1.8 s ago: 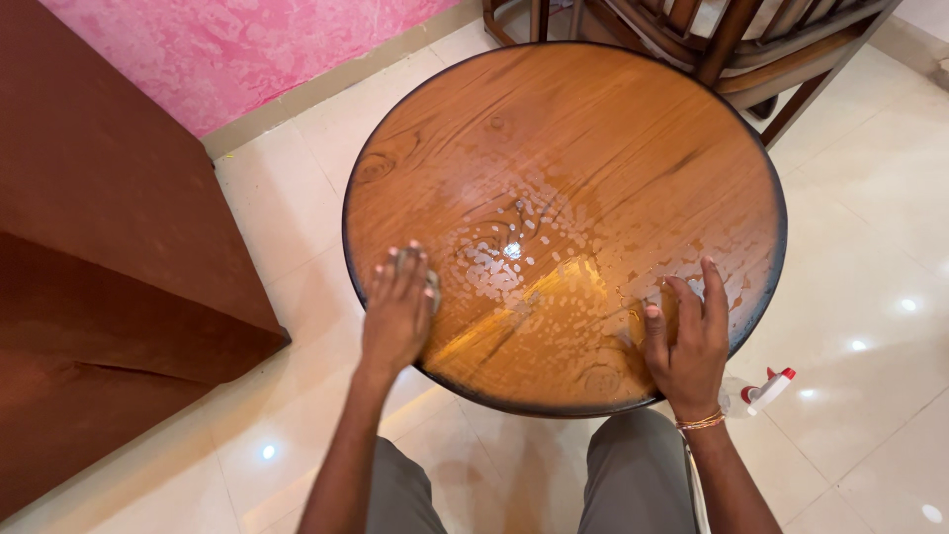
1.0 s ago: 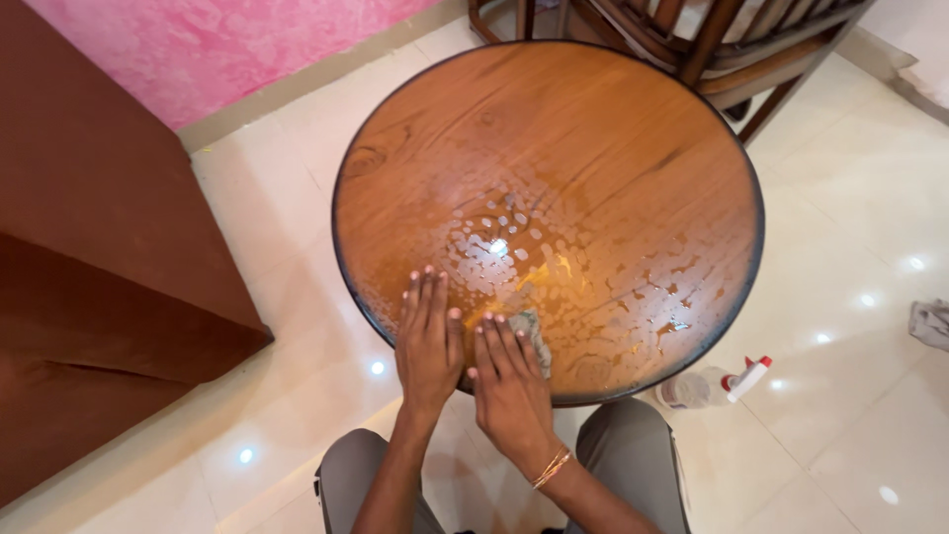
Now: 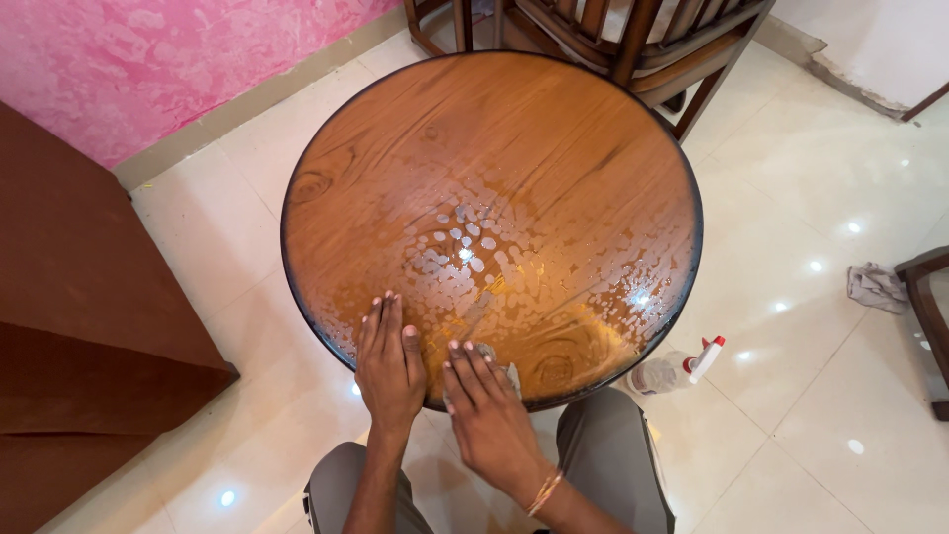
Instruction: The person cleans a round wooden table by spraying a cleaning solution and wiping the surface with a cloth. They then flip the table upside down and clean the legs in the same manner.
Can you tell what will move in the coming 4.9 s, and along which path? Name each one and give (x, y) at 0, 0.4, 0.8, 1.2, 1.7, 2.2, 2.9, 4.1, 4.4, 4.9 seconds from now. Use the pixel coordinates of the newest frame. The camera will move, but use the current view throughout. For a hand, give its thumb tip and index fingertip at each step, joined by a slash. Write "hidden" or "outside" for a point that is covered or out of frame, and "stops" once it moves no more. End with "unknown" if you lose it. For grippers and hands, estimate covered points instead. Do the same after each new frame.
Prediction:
grey-green wiping cloth: (497, 371) (620, 250) (557, 234) (490, 308) (633, 202) (418, 306) (589, 228) (426, 252) (402, 208) (639, 127)
left hand: (408, 326)/(396, 295) (408, 327)/(397, 298) (411, 325)/(394, 296) (412, 327)/(395, 297) (410, 325)/(392, 298) (412, 330)/(390, 301) (412, 329)/(389, 300) (398, 327)/(360, 294) (393, 328)/(349, 295) (403, 327)/(369, 296)
right hand: (454, 409)/(451, 364) (618, 243)/(619, 211) (538, 250)/(529, 214) (491, 336)/(470, 303) (621, 200)/(628, 180) (427, 324)/(404, 304) (596, 243)/(594, 211) (429, 279)/(418, 268) (414, 233)/(391, 211) (634, 146)/(630, 133)

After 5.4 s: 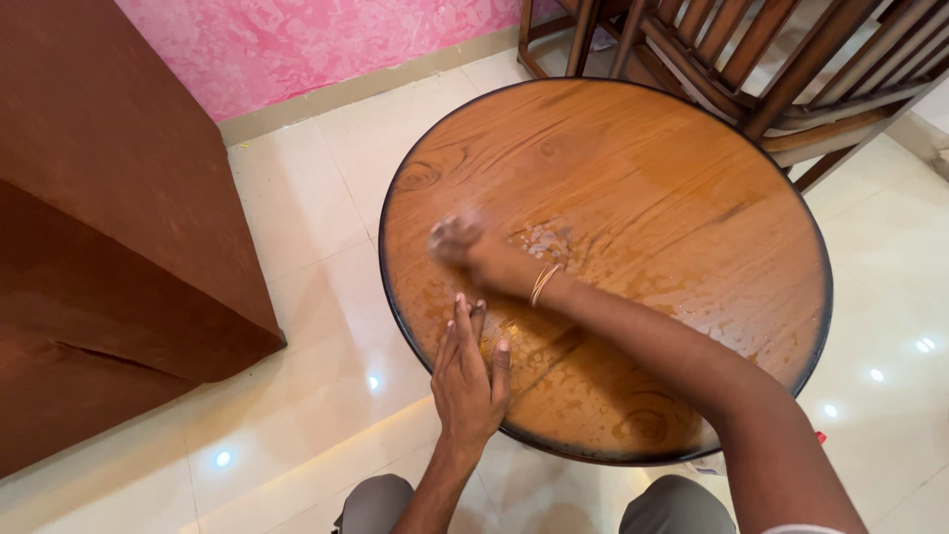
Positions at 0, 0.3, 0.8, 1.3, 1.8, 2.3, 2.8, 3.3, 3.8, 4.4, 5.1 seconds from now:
grey-green wiping cloth: (449, 240) (465, 197) (702, 137) (489, 154) (592, 194) (523, 102) (478, 240) (533, 110) (383, 208) (521, 385) (597, 310)
left hand: (503, 338)/(457, 295) (502, 337)/(450, 295) (510, 335)/(462, 293) (510, 333)/(462, 287) (502, 330)/(455, 287) (495, 330)/(455, 286) (486, 334)/(447, 291) (482, 335)/(440, 292) (463, 331)/(404, 296) (446, 367)/(427, 327) (485, 372)/(489, 334)
right hand: (476, 266)/(433, 247) (474, 213)/(452, 196) (698, 149)/(699, 142) (507, 170)/(476, 153) (624, 228)/(579, 192) (517, 104)/(519, 96) (521, 253)/(459, 244) (538, 117)/(520, 101) (423, 215)/(366, 218) (586, 407)/(518, 406) (620, 346)/(577, 307)

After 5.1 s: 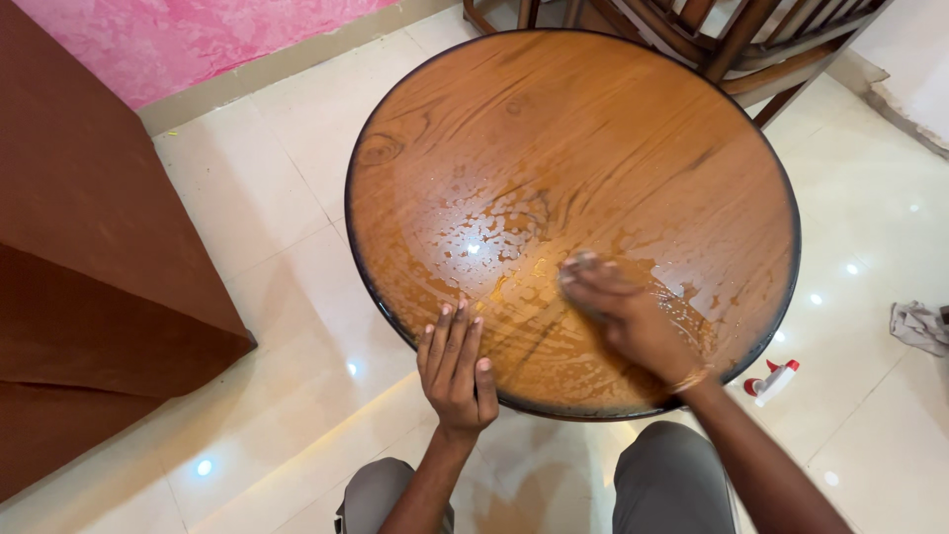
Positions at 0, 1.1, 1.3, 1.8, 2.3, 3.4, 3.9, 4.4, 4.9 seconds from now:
grey-green wiping cloth: (581, 279) (570, 278) (571, 297) (605, 336) (550, 229) (697, 293) (481, 200) (714, 200) (650, 373)
left hand: (478, 356)/(476, 317) (487, 351)/(482, 316) (533, 333)/(528, 299) (601, 360)/(617, 332) (561, 237)/(562, 222) (692, 304)/(711, 265) (482, 212)/(483, 175) (718, 213)/(722, 192) (628, 388)/(663, 352)
right hand: (607, 313)/(561, 278) (593, 301)/(548, 275) (599, 297)/(571, 267) (699, 197)/(706, 176) (743, 218)/(751, 202) (795, 221)/(783, 215) (846, 218)/(855, 210) (882, 230)/(849, 214) (883, 228)/(852, 217)

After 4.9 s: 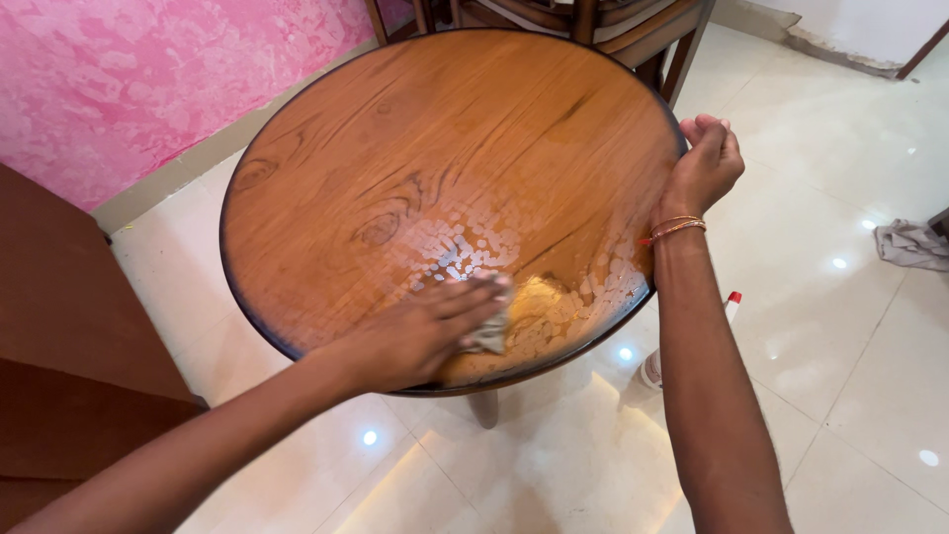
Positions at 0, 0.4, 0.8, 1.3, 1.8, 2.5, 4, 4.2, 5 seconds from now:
round wooden table: (454, 209) (454, 209) (454, 209) (454, 209) (454, 209) (454, 209) (454, 209) (454, 209) (415, 219)
grey-green wiping cloth: (486, 317) (385, 183) (544, 212) (520, 325) (477, 330) (468, 345) (598, 459) stops
spray bottle with red and white trigger: (655, 366) (655, 366) (655, 366) (655, 366) (655, 366) (618, 403) (657, 365) stops
left hand: (471, 340)/(502, 295) (380, 191)/(383, 157) (549, 218)/(557, 199) (503, 340)/(531, 302) (521, 447)/(555, 394) (459, 393)/(477, 368) (557, 459)/(562, 439) (502, 470)/(489, 481) (458, 411)/(449, 398)
right hand: (724, 123)/(695, 123) (707, 119)/(681, 123) (687, 116)/(666, 124) (721, 104)/(714, 105) (674, 319)/(726, 269) (673, 338)/(686, 289) (603, 436)/(602, 412) (556, 397)/(553, 364) (536, 353)/(522, 325)

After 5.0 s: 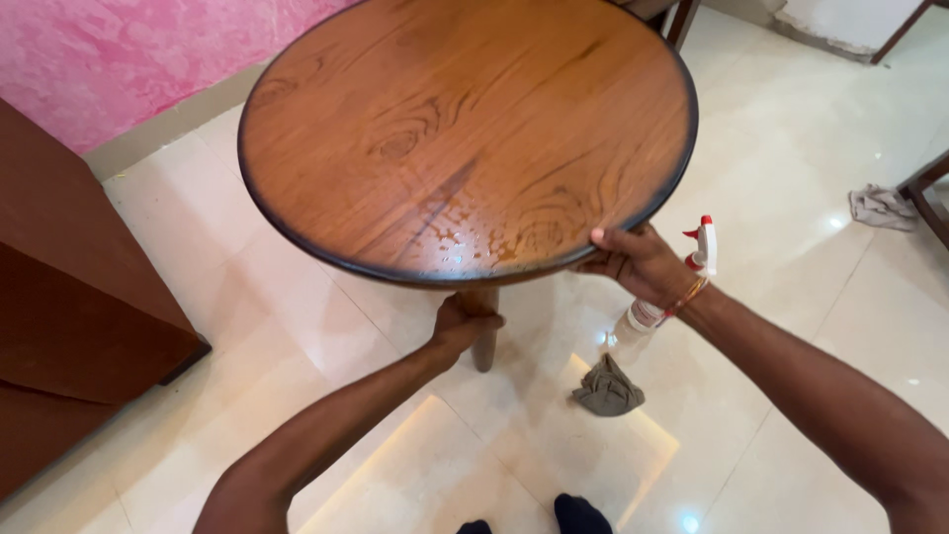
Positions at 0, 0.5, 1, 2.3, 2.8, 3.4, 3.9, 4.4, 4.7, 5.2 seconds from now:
round wooden table: (467, 136) (477, 148) (471, 146) (341, 90) (348, 82) (354, 81) (358, 81) (360, 84) (361, 88) (362, 95)
left hand: (499, 321)/(489, 312) (500, 335)/(492, 317) (482, 331)/(480, 322) (375, 271)/(332, 258) (330, 254)/(312, 243) (291, 218)/(274, 212) (303, 236)/(225, 189) (290, 239)/(216, 188) (289, 239)/(221, 187) (282, 236)/(216, 185)
right hand: (598, 228)/(579, 213) (608, 239)/(583, 219) (572, 184)/(544, 180) (544, 149)/(568, 121) (542, 148)/(568, 118) (526, 141)/(554, 106) (527, 132)/(553, 102) (525, 127)/(553, 98) stops

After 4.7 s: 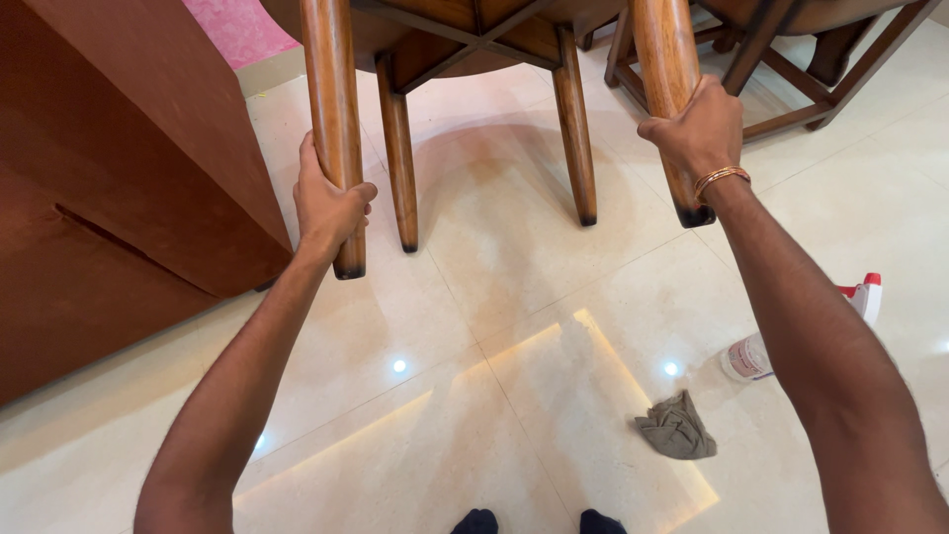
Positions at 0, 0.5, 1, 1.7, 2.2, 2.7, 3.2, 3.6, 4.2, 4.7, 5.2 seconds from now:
round wooden table: (480, 50) (479, 59) (480, 63) (480, 66) (483, 77) (483, 83) (484, 80) (486, 84) (486, 88) (483, 82) (503, 84)
left hand: (367, 192)/(318, 127) (361, 188)/(315, 123) (360, 187)/(316, 122) (354, 179)/(319, 120) (353, 180)/(321, 125) (352, 171)/(327, 127) (350, 168)/(322, 118) (350, 168)/(320, 117) (350, 168)/(306, 111) (354, 164)/(300, 90) (536, 226)/(540, 163)
right hand: (646, 127)/(690, 98) (649, 124)/(693, 96) (648, 124)/(694, 98) (645, 118)/(689, 99) (646, 121)/(690, 101) (644, 112)/(689, 96) (647, 114)/(689, 93) (649, 112)/(692, 94) (652, 115)/(698, 93) (652, 133)/(707, 74) (804, 187)/(846, 145)

